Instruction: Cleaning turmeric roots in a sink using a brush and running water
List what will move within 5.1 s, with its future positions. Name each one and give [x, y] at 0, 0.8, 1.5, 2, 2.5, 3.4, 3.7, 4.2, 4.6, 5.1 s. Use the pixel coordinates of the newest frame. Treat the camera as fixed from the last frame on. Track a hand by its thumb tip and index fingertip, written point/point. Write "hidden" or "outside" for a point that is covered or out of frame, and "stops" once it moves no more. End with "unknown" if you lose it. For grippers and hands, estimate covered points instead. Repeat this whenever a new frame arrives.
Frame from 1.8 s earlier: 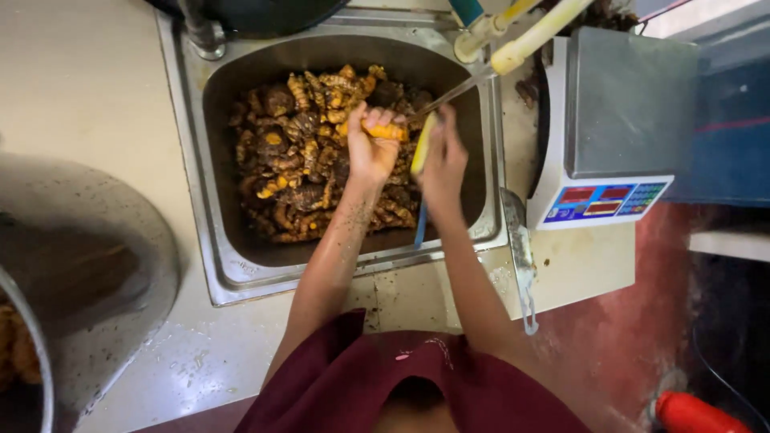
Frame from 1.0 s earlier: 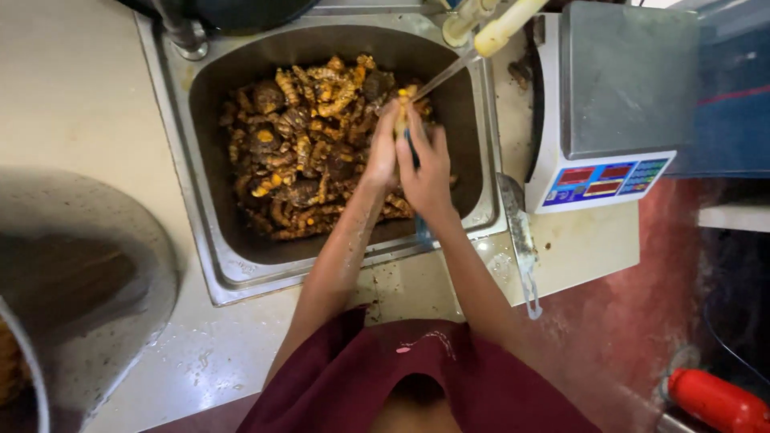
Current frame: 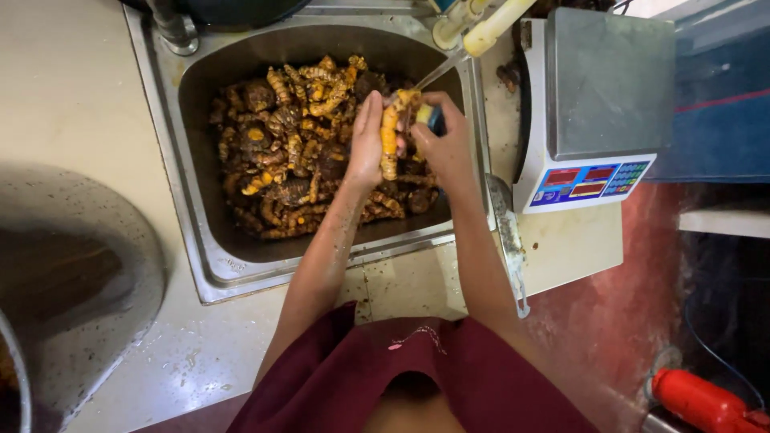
blue scrub brush with yellow bristles: [431, 123] [422, 125] [432, 125] [418, 142] [408, 153] [432, 173] [421, 101] [417, 140] [400, 139] [451, 185]
long turmeric root: [391, 132] [393, 128] [385, 128] [391, 141] [396, 124] [393, 132] [399, 133] [395, 140] [381, 135] [400, 155]
left hand: [375, 95]/[391, 104] [376, 100]/[382, 111] [365, 94]/[377, 107] [383, 113]/[388, 106] [384, 113]/[391, 112] [390, 106]/[411, 89] [393, 111]/[406, 102] [384, 109]/[399, 103] [374, 107]/[383, 102] [398, 122]/[412, 128]
right hand: [414, 119]/[420, 99] [398, 109]/[403, 117] [411, 103]/[423, 105] [403, 91]/[408, 85] [414, 106]/[414, 104] [451, 128]/[424, 136] [407, 112]/[423, 76] [417, 137]/[420, 112] [401, 147]/[407, 123] [453, 171]/[459, 142]

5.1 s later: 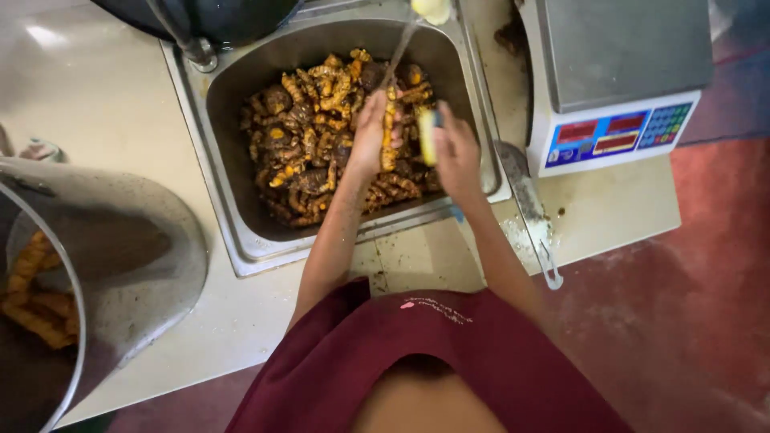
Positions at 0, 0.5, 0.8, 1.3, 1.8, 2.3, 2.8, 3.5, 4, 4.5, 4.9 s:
blue scrub brush with yellow bristles: [436, 147] [413, 105] [416, 93] [417, 129] hidden hidden hidden hidden hidden hidden hidden
long turmeric root: [390, 127] [396, 155] [396, 141] [389, 135] [384, 138] [387, 133] [385, 130] [379, 127] [379, 127] [380, 128] [385, 130]
left hand: [382, 96]/[398, 101] [389, 105]/[395, 119] [389, 108]/[398, 114] [379, 110]/[384, 106] [375, 115]/[379, 107] [369, 108]/[370, 100] stops
right hand: [434, 132]/[439, 104] [411, 79]/[424, 53] [404, 95]/[422, 64] [402, 121]/[412, 100] [388, 108]/[389, 102] [385, 107]/[385, 99] [380, 103]/[378, 104] [376, 102]/[374, 102] [378, 104]/[379, 104] [374, 100]/[379, 108] [380, 105]/[384, 111]

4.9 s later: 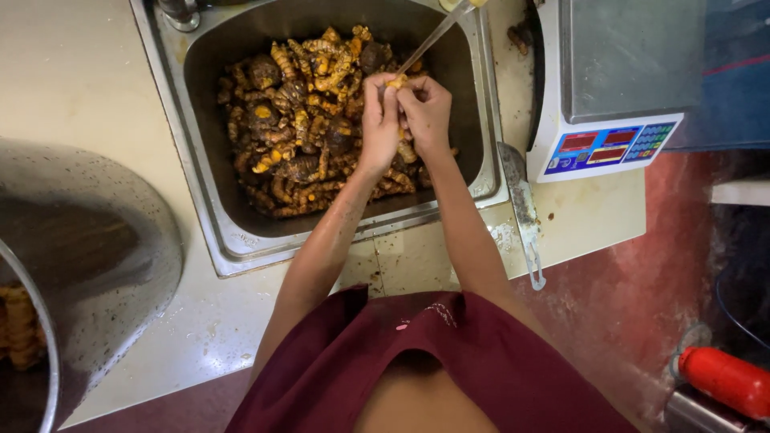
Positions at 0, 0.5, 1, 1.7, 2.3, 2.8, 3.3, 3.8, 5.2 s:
blue scrub brush with yellow bristles: hidden hidden [424, 153] [410, 119] [397, 84] [391, 126] [396, 125] [406, 135] [417, 126]
long turmeric root: [402, 120] [396, 120] [391, 118] [383, 114] [393, 121] [374, 115] [368, 107] [367, 98] [398, 102]
left hand: [388, 89]/[394, 81] [387, 87]/[393, 85] [392, 90]/[403, 98] [384, 75]/[395, 74] [383, 84]/[388, 71] [371, 72]/[382, 63] [350, 69]/[393, 57] [338, 63]/[355, 62] [394, 73]/[401, 63]
right hand: [398, 91]/[403, 99] [395, 87]/[397, 91] [403, 89]/[402, 84] [406, 123]/[413, 121] [402, 115]/[408, 77] [406, 151]/[405, 154] [399, 141]/[396, 148] [408, 149]/[414, 118] [411, 133]/[414, 123]

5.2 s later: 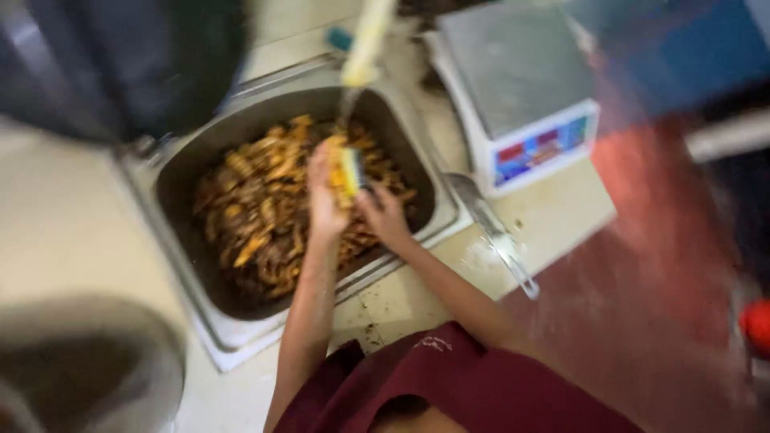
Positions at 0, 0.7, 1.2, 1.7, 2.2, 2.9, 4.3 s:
blue scrub brush with yellow bristles: [357, 186] [370, 186] [362, 153] [333, 168] [336, 151] [333, 217] [377, 177]
long turmeric root: [337, 171] [329, 159] [317, 170] [322, 167] [332, 170] [313, 164] [327, 152]
left hand: [324, 149]/[329, 139] [324, 157]/[322, 139] [307, 153]/[307, 148] [306, 159]/[306, 139] [312, 159]/[307, 142] [299, 156]/[303, 138] [345, 161]/[323, 145]
right hand: [359, 192]/[359, 183] [383, 202]/[386, 177] [356, 174]/[365, 170] [341, 198]/[338, 164] [346, 190]/[341, 163] [339, 221]/[329, 191] [380, 192]/[385, 173]

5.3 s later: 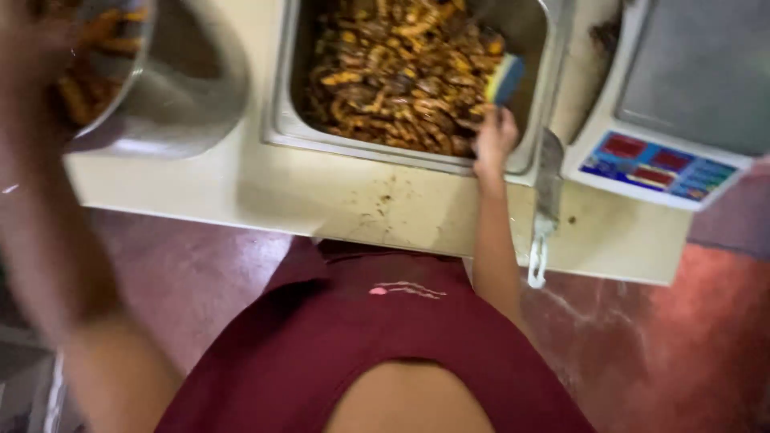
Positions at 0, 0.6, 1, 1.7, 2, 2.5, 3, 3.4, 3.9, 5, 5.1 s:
blue scrub brush with yellow bristles: [499, 96] [480, 99] [484, 94] [475, 75] [469, 84] [482, 75] [483, 74] [459, 54] [477, 32] [482, 61] [478, 62]
short stubby turmeric root: hidden hidden hidden [440, 73] [437, 65] [438, 51] [438, 57] [438, 50] hidden [442, 17] [441, 17]
left hand: [83, 5]/[78, 15] [375, 81]/[379, 84] [423, 93]/[432, 83] [448, 83]/[448, 63] [444, 61]/[450, 58] [442, 54]/[444, 47] [443, 57]/[448, 56] [445, 39]/[443, 48] [460, 25]/[471, 2] [445, 30]/[447, 0] [444, 30]/[448, 2]
right hand: [491, 105]/[487, 107] [468, 105]/[463, 106] [475, 108]/[470, 98] [474, 78]/[484, 70] [467, 86]/[470, 81] [480, 79]/[484, 73] [479, 80]/[487, 71] [452, 71]/[474, 45] [472, 37]/[497, 14] [490, 68]/[468, 73] [487, 68]/[465, 73]

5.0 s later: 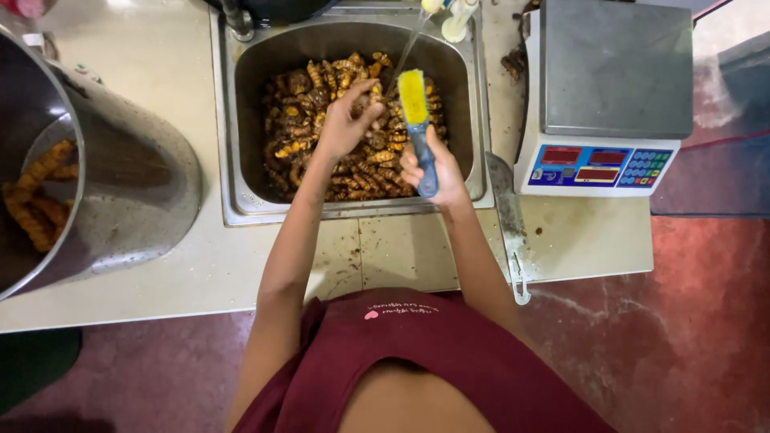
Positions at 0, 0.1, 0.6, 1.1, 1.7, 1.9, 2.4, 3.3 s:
blue scrub brush with yellow bristles: [417, 125] [415, 126] [407, 127] [406, 138] [408, 171] [399, 144] [393, 137] [390, 118]
short stubby turmeric root: [374, 93] [373, 94] [370, 83] [370, 86] [390, 88] [400, 93] [401, 100] [384, 76]
left hand: [379, 103]/[376, 78] [378, 104]/[376, 79] [368, 91]/[374, 70] [363, 88]/[379, 79] [377, 101]/[390, 70] [385, 107]/[403, 71] [383, 114]/[411, 75] [376, 74]/[394, 68]
right hand: [426, 129]/[408, 138] [424, 129]/[406, 138] [411, 134]/[400, 124] [406, 144]/[401, 131] [398, 152]/[396, 152] [406, 170]/[406, 168] [414, 151]/[410, 139] [389, 128]/[397, 104]

